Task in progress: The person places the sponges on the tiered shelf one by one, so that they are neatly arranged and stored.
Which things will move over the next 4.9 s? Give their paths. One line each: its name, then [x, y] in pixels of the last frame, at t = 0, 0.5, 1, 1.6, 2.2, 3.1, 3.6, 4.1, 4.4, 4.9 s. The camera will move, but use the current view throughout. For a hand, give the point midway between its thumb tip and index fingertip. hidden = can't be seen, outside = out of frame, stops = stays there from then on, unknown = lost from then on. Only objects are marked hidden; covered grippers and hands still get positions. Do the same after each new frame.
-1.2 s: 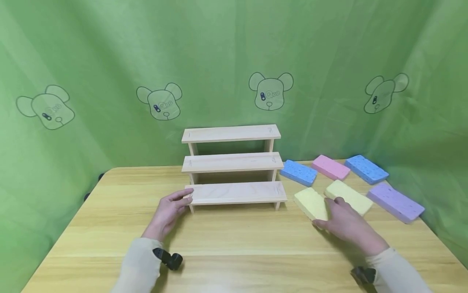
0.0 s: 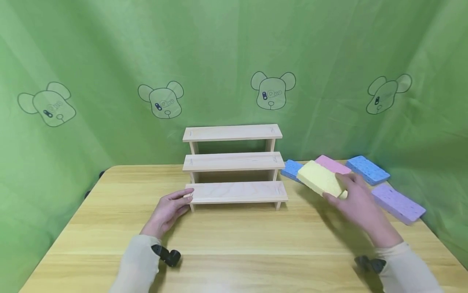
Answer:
yellow sponge: [320, 180] [319, 172] [310, 163] [287, 156] [272, 152] [248, 144] [238, 138] [229, 131] [224, 127] [221, 127]
right hand: [339, 183] [340, 175] [332, 167] [310, 157] [296, 152] [273, 143] [261, 137] [253, 130] [248, 127] [242, 126]

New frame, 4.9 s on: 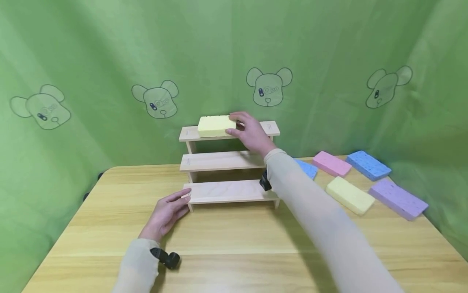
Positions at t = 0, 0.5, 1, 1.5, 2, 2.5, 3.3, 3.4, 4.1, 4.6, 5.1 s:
right hand: [239, 124] [236, 126] [245, 126] [263, 132] [278, 138] [292, 145] [320, 161] [325, 163] [357, 182] [366, 194] [366, 202]

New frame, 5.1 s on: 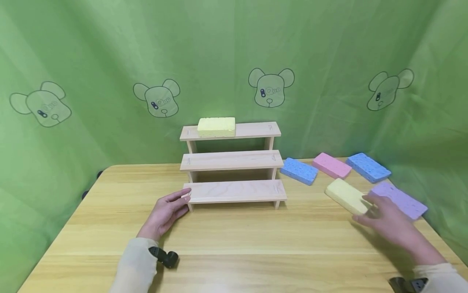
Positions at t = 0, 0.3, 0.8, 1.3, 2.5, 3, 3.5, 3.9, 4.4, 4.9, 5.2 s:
yellow sponge: [349, 196] [349, 196] [349, 198] [348, 198] [345, 185] [338, 178] [330, 172] [324, 167] [315, 160] [305, 152] [296, 147]
right hand: [367, 204] [368, 205] [369, 205] [369, 203] [372, 188] [364, 184] [356, 176] [350, 172] [341, 163] [329, 153] [321, 148]

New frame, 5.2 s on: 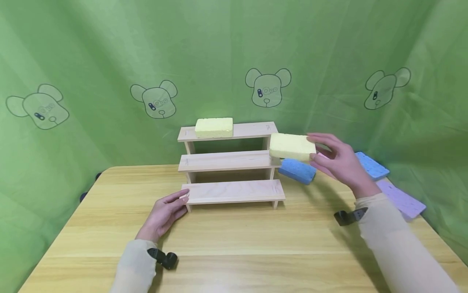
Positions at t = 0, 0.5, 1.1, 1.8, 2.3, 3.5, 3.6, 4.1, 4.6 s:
yellow sponge: [292, 146] [283, 140] [272, 132] [263, 127] [260, 126] stops
right hand: [318, 147] [307, 139] [297, 131] [287, 125] [285, 124] [291, 122] [295, 123] [305, 130] [313, 141]

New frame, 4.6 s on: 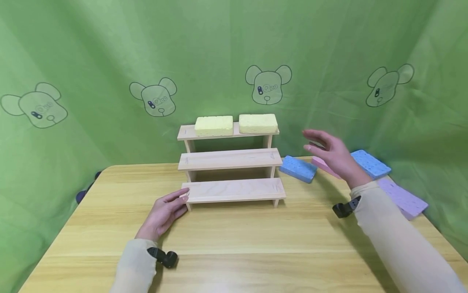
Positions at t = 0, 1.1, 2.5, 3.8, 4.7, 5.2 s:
blue sponge: [298, 168] [298, 168] [298, 168] [309, 169] [318, 165] [318, 160]
right hand: [314, 139] [322, 163] [316, 176] [330, 169] [340, 166] [342, 161]

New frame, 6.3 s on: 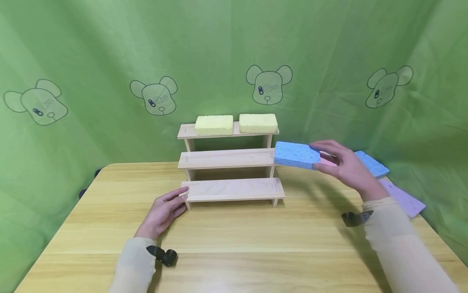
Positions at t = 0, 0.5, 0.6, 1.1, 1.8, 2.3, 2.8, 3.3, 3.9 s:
blue sponge: [297, 155] [285, 155] [282, 155] [273, 155] [260, 154] [253, 155] [242, 156] [232, 156] [220, 155]
right hand: [320, 156] [309, 154] [307, 154] [297, 153] [284, 152] [278, 153] [266, 154] [256, 153] [245, 153]

